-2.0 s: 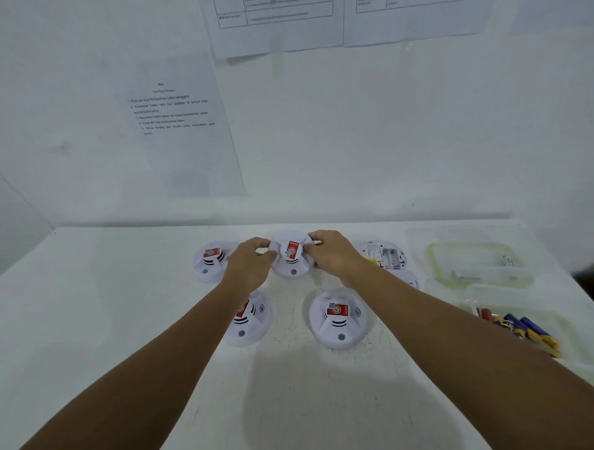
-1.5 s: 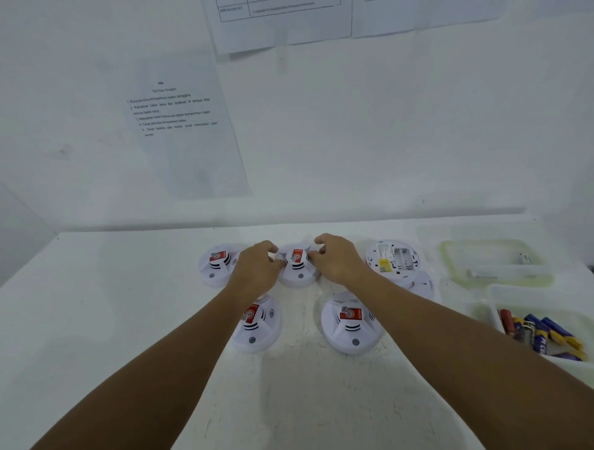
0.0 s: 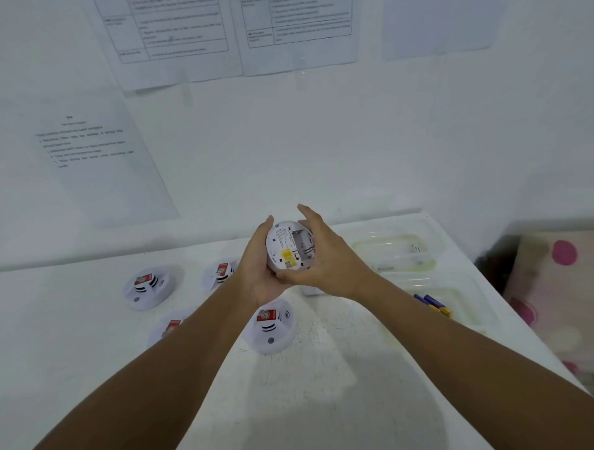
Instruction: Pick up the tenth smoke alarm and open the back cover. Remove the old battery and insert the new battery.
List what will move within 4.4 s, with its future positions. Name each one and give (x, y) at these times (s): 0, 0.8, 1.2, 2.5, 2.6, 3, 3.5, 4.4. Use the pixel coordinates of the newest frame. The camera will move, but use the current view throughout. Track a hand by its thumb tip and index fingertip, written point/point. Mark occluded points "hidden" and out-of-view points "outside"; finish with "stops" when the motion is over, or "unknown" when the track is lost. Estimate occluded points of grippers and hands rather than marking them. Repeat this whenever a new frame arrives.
white round smoke alarm: (291, 247) (328, 245) (320, 246) (281, 257) (273, 258) (254, 260) (251, 263) (285, 241)
white battery: (384, 265) (384, 265) (379, 255) (291, 246) (285, 248) (265, 255) (261, 257) (294, 238)
left hand: (273, 218)/(305, 229) (322, 220)/(331, 226) (310, 222)/(326, 228) (269, 233)/(291, 236) (262, 233)/(282, 234) (245, 234)/(263, 239) (244, 238)/(257, 244) (277, 218)/(291, 221)
right hand: (276, 276)/(298, 206) (383, 256)/(378, 256) (371, 251)/(367, 247) (287, 250)/(289, 237) (282, 254)/(284, 235) (270, 260)/(262, 236) (268, 261)/(260, 240) (317, 230)/(310, 214)

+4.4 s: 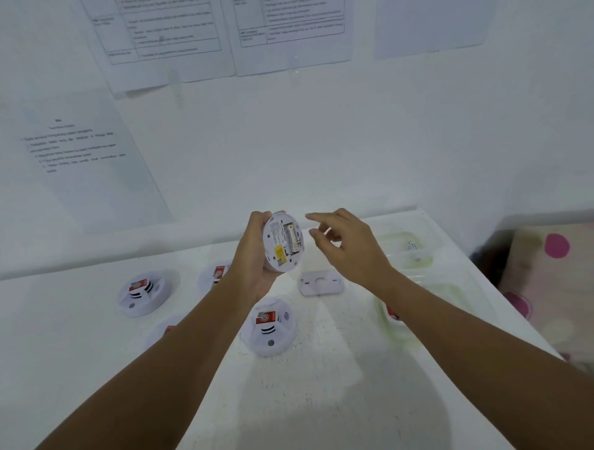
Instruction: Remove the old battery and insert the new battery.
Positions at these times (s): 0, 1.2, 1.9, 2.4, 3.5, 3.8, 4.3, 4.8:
white round smoke alarm: (283, 242) (320, 246) (290, 253) (255, 260) (252, 268) (252, 267) (244, 263) (240, 265)
white battery: (291, 238) (327, 244) (298, 247) (262, 252) (258, 266) (260, 264) (251, 259) (246, 261)
white battery: (413, 247) (395, 219) (326, 243) (271, 268) (263, 267) (264, 265) (256, 261) (251, 264)
left hand: (274, 218)/(288, 222) (311, 221)/(327, 226) (283, 231)/(297, 234) (244, 237)/(263, 242) (243, 243)/(264, 246) (245, 242)/(265, 246) (236, 240)/(248, 248) (232, 241)/(246, 248)
right hand: (315, 229)/(308, 214) (394, 228)/(387, 227) (309, 248)/(320, 246) (275, 282)/(268, 259) (260, 289)/(277, 236) (261, 289)/(277, 240) (261, 275)/(260, 260) (258, 277)/(254, 265)

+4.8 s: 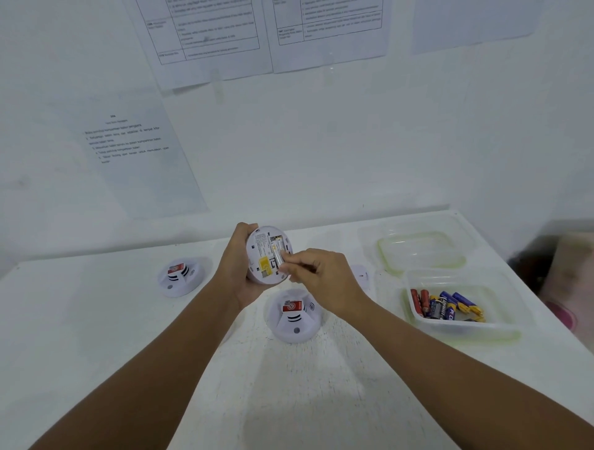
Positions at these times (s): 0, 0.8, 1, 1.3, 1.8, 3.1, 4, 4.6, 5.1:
white round smoke alarm: (269, 254) (257, 251) (258, 253) (263, 255) (267, 255) (256, 252) (264, 258) (263, 249) (273, 250)
white battery: (276, 251) (264, 247) (264, 248) (270, 250) (273, 251) (264, 248) (270, 252) (270, 245) (281, 245)
white battery: (281, 252) (270, 249) (271, 250) (275, 252) (278, 252) (269, 249) (275, 251) (275, 243) (287, 244)
left hand: (263, 231)/(276, 239) (252, 228)/(268, 234) (253, 231)/(264, 237) (258, 234)/(268, 243) (262, 235)/(269, 246) (251, 229)/(268, 235) (258, 236)/(272, 242) (259, 228)/(270, 236) (268, 227)/(284, 232)
right hand: (286, 267)/(283, 255) (274, 261)/(273, 251) (274, 265)/(272, 254) (281, 265)/(277, 254) (279, 263)/(275, 243) (273, 263)/(269, 251) (282, 266)/(275, 258) (275, 259)/(275, 247) (282, 260)/(295, 232)

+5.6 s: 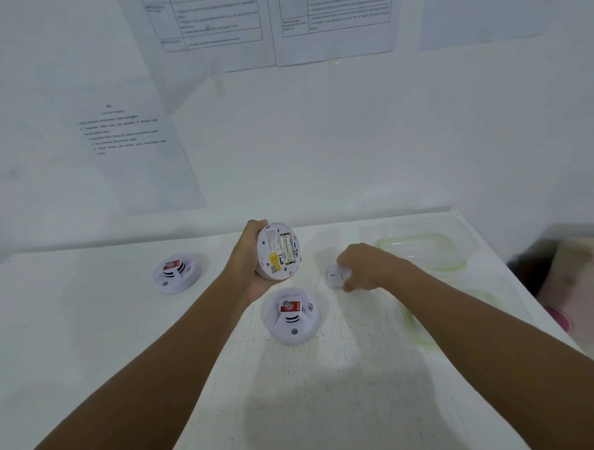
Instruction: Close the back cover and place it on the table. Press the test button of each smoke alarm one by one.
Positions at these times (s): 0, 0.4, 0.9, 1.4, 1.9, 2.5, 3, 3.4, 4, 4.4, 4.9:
white round smoke alarm: (278, 251) (279, 252) (281, 256) (279, 261) (281, 260) (299, 241) (311, 252) (318, 258) stops
white round smoke alarm: (291, 315) (291, 315) (291, 315) (291, 315) (291, 315) (291, 315) (291, 315) (291, 315) (291, 315) (292, 316) (287, 302)
white plastic back cover: (340, 276) (319, 241) (278, 259) (273, 266) (272, 267) hidden hidden hidden hidden hidden hidden
left hand: (271, 225)/(287, 232) (271, 227)/(287, 233) (274, 231)/(291, 235) (275, 238)/(289, 241) (276, 238)/(292, 242) (278, 235)/(289, 231) (298, 250)/(296, 242) (302, 250)/(296, 242) (276, 281)/(272, 275) (277, 332)/(270, 324) (268, 299)/(274, 280)
right hand: (343, 288)/(350, 273) (321, 265)/(320, 227) (289, 273)/(270, 241) (286, 274)/(267, 250) (282, 278)/(272, 238) (310, 233)/(310, 227) (318, 247)/(316, 244) (331, 248)/(335, 262) (307, 280)/(311, 265) (294, 339)/(298, 304) (293, 322)/(295, 276)

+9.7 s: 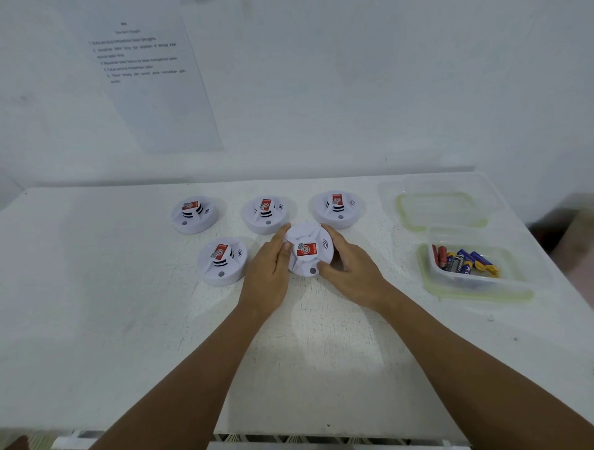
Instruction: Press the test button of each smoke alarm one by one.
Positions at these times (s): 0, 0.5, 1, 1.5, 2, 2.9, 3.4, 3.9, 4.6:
white round smoke alarm: (222, 261) (222, 261) (222, 261) (222, 261) (223, 260) (214, 244) stops
left hand: (286, 243)/(286, 224) (286, 243)/(287, 224) (288, 241)/(290, 226) (287, 236)/(285, 225) (204, 255)/(195, 244) (194, 240)/(202, 222) stops
right hand: (315, 265)/(318, 226) (316, 264)/(317, 226) (320, 259)/(328, 224) (320, 248)/(331, 218) (237, 267)/(239, 264) (220, 258)/(225, 233) (217, 264)/(224, 226) (221, 266)/(220, 230) (220, 266)/(225, 227)

